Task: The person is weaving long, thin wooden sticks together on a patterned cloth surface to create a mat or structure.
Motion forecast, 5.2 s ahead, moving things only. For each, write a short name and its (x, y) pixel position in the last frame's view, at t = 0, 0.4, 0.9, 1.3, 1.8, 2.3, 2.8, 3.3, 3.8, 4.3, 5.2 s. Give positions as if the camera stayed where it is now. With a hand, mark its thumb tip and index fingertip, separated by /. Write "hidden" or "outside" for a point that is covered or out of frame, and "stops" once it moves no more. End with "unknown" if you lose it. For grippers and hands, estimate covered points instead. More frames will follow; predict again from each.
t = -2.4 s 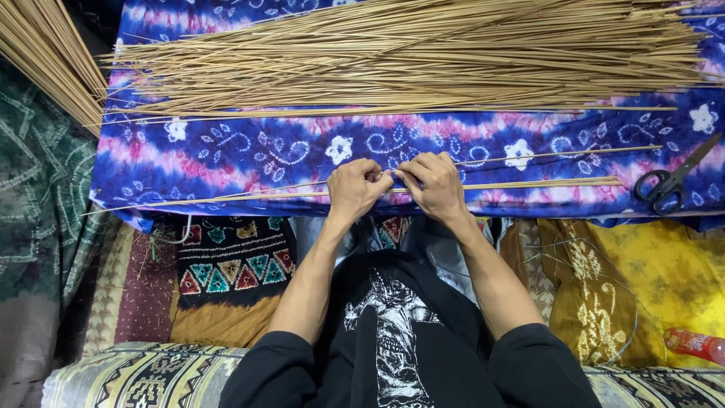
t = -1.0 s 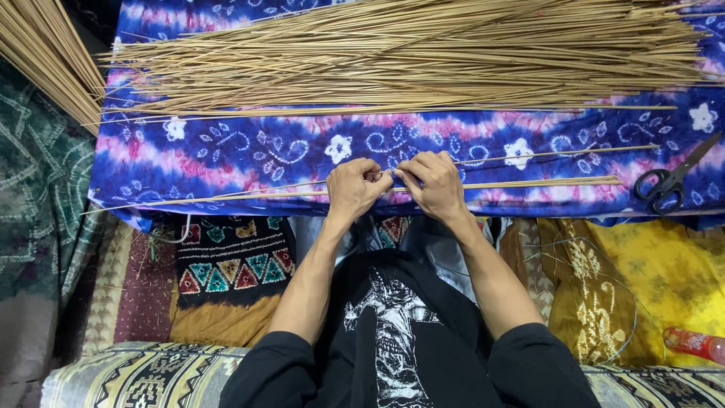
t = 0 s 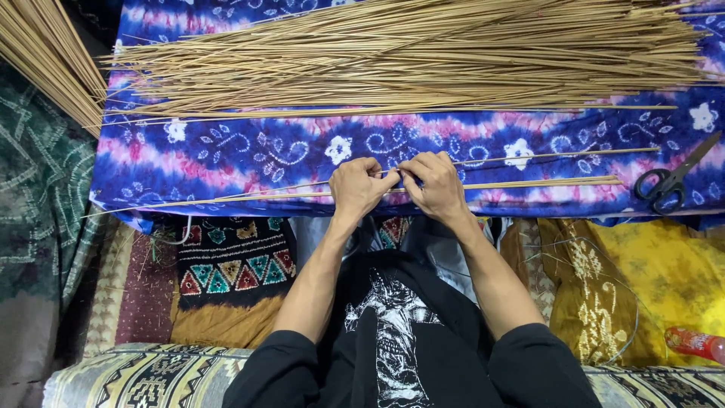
left hand: (396, 173)/(377, 184) (389, 173)/(377, 182) (383, 171)/(377, 183) (390, 175)/(376, 184) (388, 174)/(379, 181) (377, 178)/(381, 176) (382, 170)/(380, 170) stops

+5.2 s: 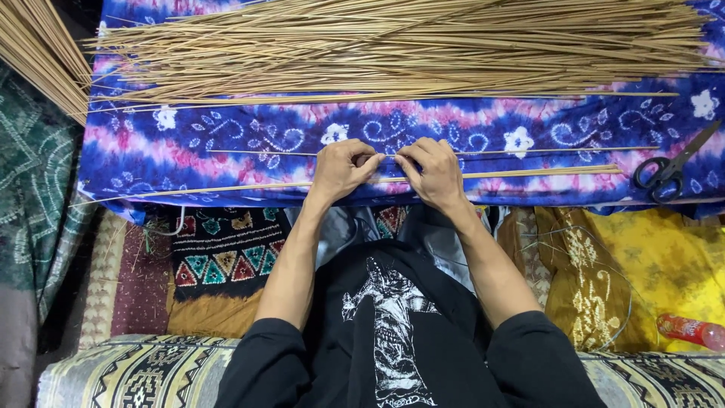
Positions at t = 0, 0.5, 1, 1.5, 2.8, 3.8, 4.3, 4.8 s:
left hand: (376, 159)/(375, 158) (375, 155)/(378, 153) (372, 154)/(373, 155) (353, 130)/(352, 148) (377, 156)/(371, 160) (377, 157)/(370, 160) (370, 157)/(371, 159) (369, 158)/(371, 158)

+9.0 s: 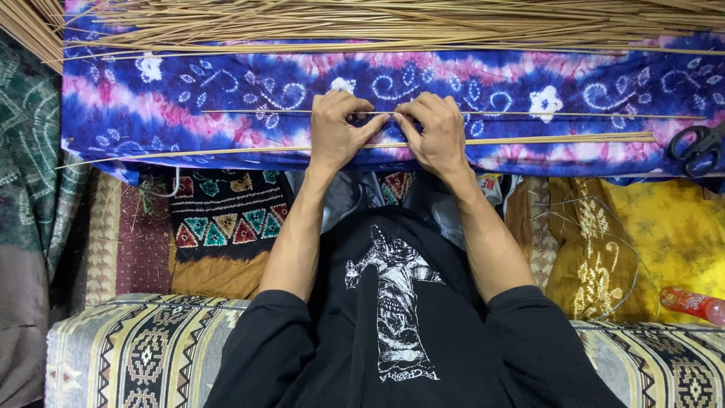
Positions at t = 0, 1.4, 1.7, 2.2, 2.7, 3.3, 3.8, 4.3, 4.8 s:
left hand: (384, 117)/(372, 112) (368, 118)/(372, 117) (369, 115)/(372, 117) (376, 116)/(369, 115) (363, 113)/(361, 121) (374, 115)/(365, 123) stops
right hand: (394, 113)/(396, 115) (395, 113)/(397, 115) (396, 113)/(397, 114) (395, 113)/(396, 115) (394, 113)/(396, 115) (377, 116)/(381, 118) stops

